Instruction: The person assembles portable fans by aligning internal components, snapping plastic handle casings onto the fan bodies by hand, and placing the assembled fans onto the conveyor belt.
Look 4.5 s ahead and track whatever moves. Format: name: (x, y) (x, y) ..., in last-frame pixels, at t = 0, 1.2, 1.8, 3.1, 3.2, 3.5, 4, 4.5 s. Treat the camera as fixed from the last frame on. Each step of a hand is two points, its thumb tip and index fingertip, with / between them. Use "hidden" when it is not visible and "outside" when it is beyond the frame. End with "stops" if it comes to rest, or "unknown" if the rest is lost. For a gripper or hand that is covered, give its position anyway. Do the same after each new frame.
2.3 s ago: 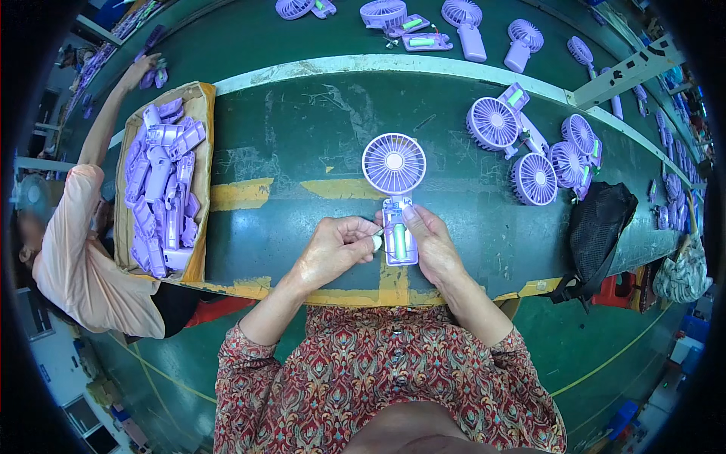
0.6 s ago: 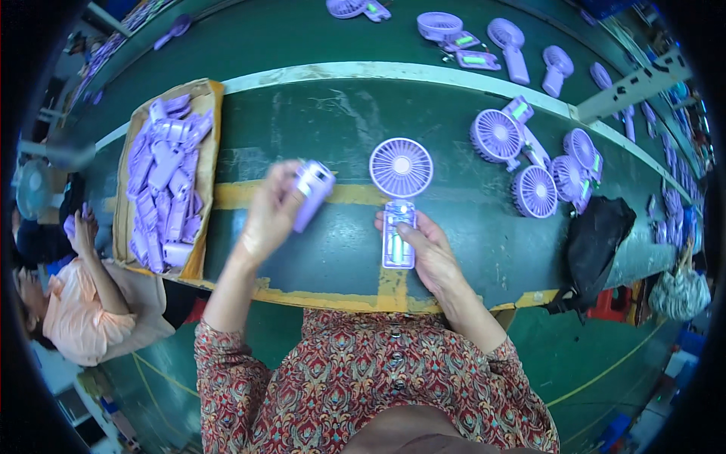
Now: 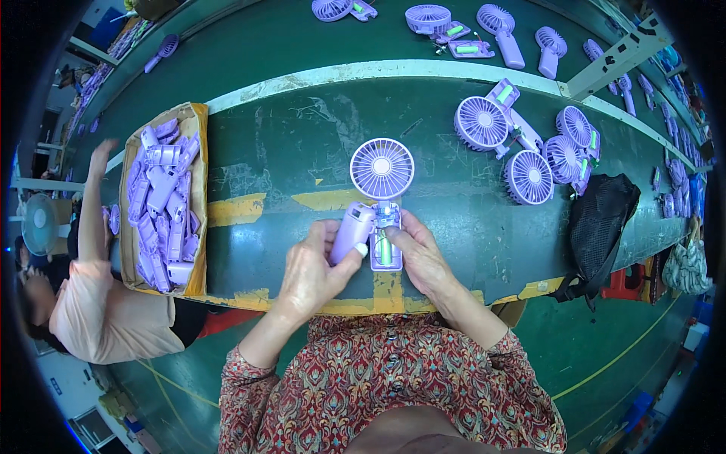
purple handheld fan: (383, 193) (371, 194) (370, 197) (415, 191) (413, 187) (400, 149) (297, 10) outside
purple handle cover: (352, 235) (372, 236) (367, 238) (385, 237) (384, 233) (361, 181) (289, 14) outside
purple fan with open battery handle: (433, 22) (433, 22) (433, 22) (433, 22) (433, 22) (433, 22) (525, 36) (512, 47)
left hand: (359, 251)/(338, 230) (380, 262)/(354, 225) (376, 263)/(353, 225) (395, 257)/(386, 245) (394, 255)/(386, 245) (367, 198)/(375, 197) (304, 63)/(279, 48) (306, 67)/(290, 50)
right hand: (387, 230)/(379, 210) (382, 244)/(379, 206) (380, 242)/(380, 208) (404, 220)/(397, 198) (402, 218)/(395, 197) (401, 193)/(397, 167) (521, 70)/(536, 61) (529, 69)/(532, 65)

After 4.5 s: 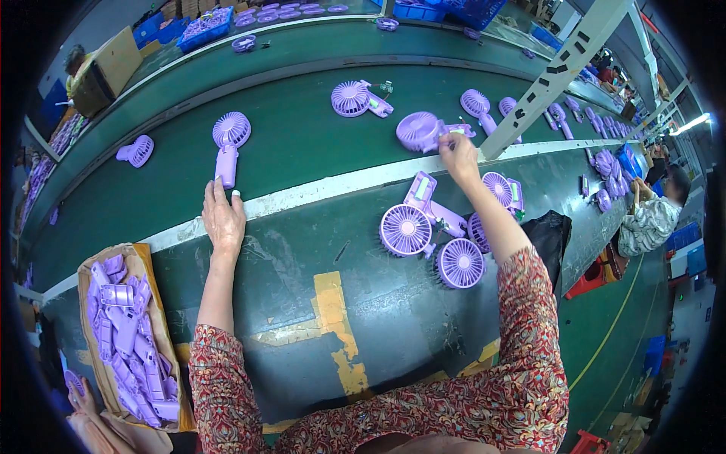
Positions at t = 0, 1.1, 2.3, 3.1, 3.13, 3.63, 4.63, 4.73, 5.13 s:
purple fan with open battery handle: (424, 133) (401, 199) stops
purple handle shell with green battery: (459, 131) (466, 127) (274, 68) stops
purple handheld fan: (357, 100) (357, 100) (389, 93) (391, 92) (392, 92) (377, 81) (298, 57) (296, 46) (250, 104)
left hand: (233, 196)/(215, 178) (252, 212)/(244, 199) (253, 214)/(248, 202) (255, 215)/(251, 203) (256, 215)/(252, 202) (253, 214)/(250, 203) (255, 217)/(251, 203) (254, 215)/(250, 201) (247, 217)/(236, 200)
right hand: (443, 146)/(445, 141) (467, 133)/(468, 128) (382, 108)/(407, 80) (389, 100)/(408, 81) (390, 100)/(411, 81) (383, 86)/(394, 84) (315, 48)/(319, 52) (320, 41)/(323, 44) (309, 92)/(302, 104)

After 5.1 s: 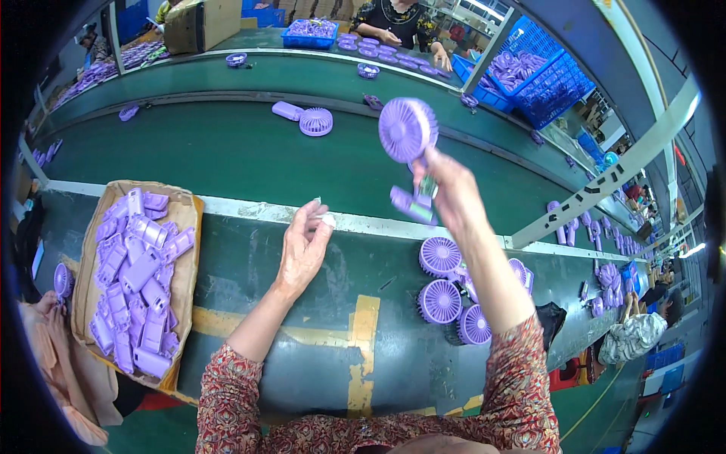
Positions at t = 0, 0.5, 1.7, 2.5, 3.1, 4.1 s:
purple handheld fan: (410, 145) (322, 322) (320, 311) (373, 334) (314, 334) (350, 351)
left hand: (328, 222)/(319, 204) (311, 317)/(315, 296) (303, 300)/(307, 289) (373, 335)/(361, 288) (299, 320)/(299, 296) (352, 345)/(345, 318)
right hand: (429, 151)/(418, 156) (335, 360)/(350, 326) (361, 353)/(376, 324) (352, 387)/(363, 358) (356, 383)/(342, 371) (349, 381)/(342, 373)

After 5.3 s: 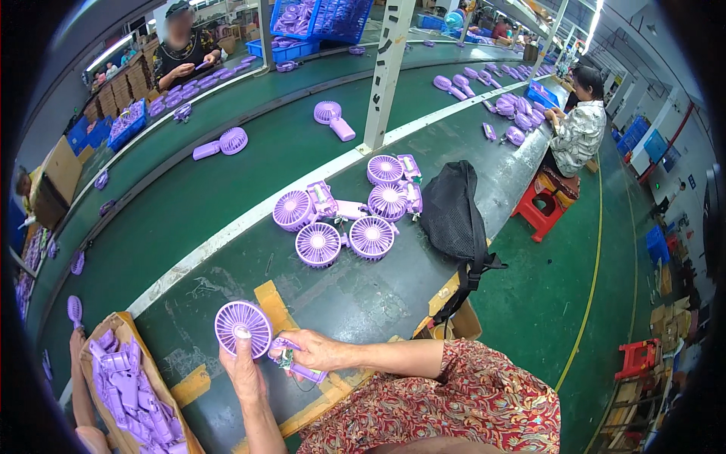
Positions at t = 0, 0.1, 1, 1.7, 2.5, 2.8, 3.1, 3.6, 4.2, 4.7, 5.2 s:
purple handheld fan: (258, 338) (258, 330) (267, 331) stops
left hand: (240, 330)/(238, 318) (239, 333)/(226, 320) (281, 346)/(280, 338) (275, 350)/(271, 346) (283, 354)/(278, 351) (283, 356)/(277, 351) (282, 355)/(276, 344) (287, 359)/(286, 342) (286, 360)/(284, 342) (291, 364)/(289, 341) (292, 362)/(291, 343)
right hand: (284, 353)/(274, 355) (278, 344)/(271, 349) (281, 341)/(281, 352) (289, 322)/(284, 338) (291, 327)/(285, 341) (291, 329)/(285, 341) (292, 331)/(286, 342) (296, 348)/(282, 344) stops

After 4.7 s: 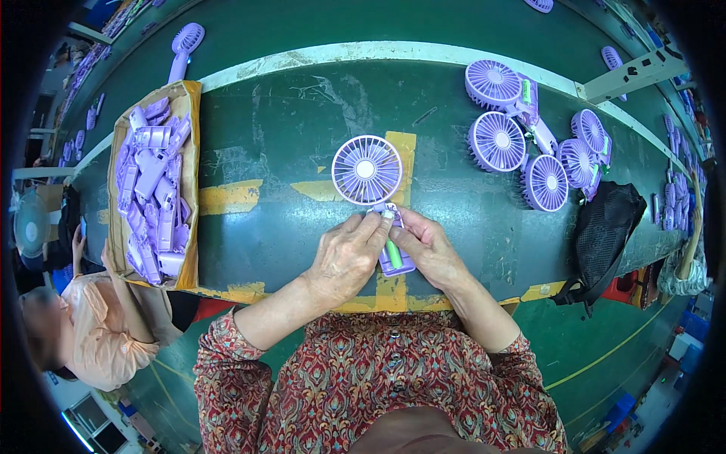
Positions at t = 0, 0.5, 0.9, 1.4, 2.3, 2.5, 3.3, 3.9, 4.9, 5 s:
purple handle cover: hidden hidden hidden hidden hidden hidden (318, 206) (346, 237) (372, 240) (372, 240)
left hand: (369, 242)/(388, 218) (371, 241)/(388, 220) (371, 237)/(389, 208) (357, 231)/(367, 209) (215, 167)/(217, 148) (185, 142)/(180, 132) (291, 218)/(309, 181) (348, 255)/(336, 227) (375, 263)/(350, 223) (376, 264)/(350, 223)
right hand: (391, 228)/(377, 207) (392, 227)/(378, 206) (399, 215)/(378, 211) (394, 206)/(377, 208) (399, 207)/(383, 205) (394, 207)/(377, 202) (394, 204)/(375, 202) (392, 203)/(375, 201) (380, 243)/(366, 204) (379, 243)/(367, 204)

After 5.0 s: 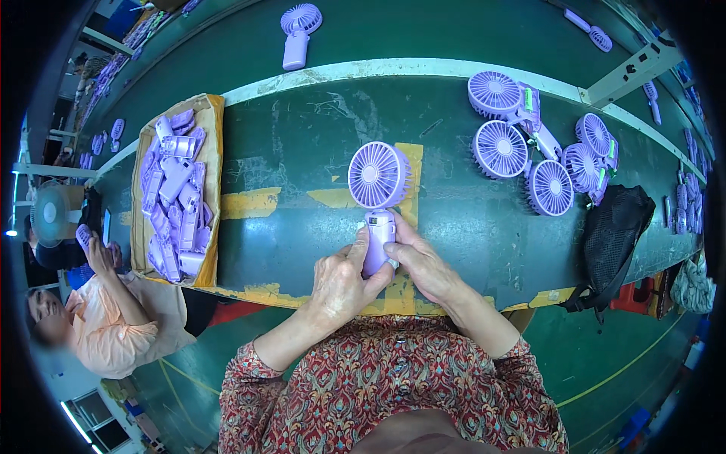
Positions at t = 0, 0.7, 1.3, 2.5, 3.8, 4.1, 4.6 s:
purple handheld fan: (379, 199) (383, 202) (390, 204) outside stops
purple handle cover: (379, 243) (365, 252) (360, 255) (506, 29) stops
purple fan with open battery handle: (501, 148) (501, 148) (501, 148) (416, 175) (369, 206) (360, 219) (347, 187)
left hand: (385, 268)/(361, 229) (395, 260)/(383, 251) (398, 267)/(389, 250) (439, 127)/(428, 84) (359, 208)/(357, 169) (342, 237)/(337, 194) (313, 175)/(318, 141)
right hand: (388, 247)/(378, 212) (403, 229)/(391, 207) (401, 231)/(397, 206) (396, 194)/(427, 147) (425, 231)/(435, 204) (427, 242)/(442, 210) (423, 236)/(410, 235)

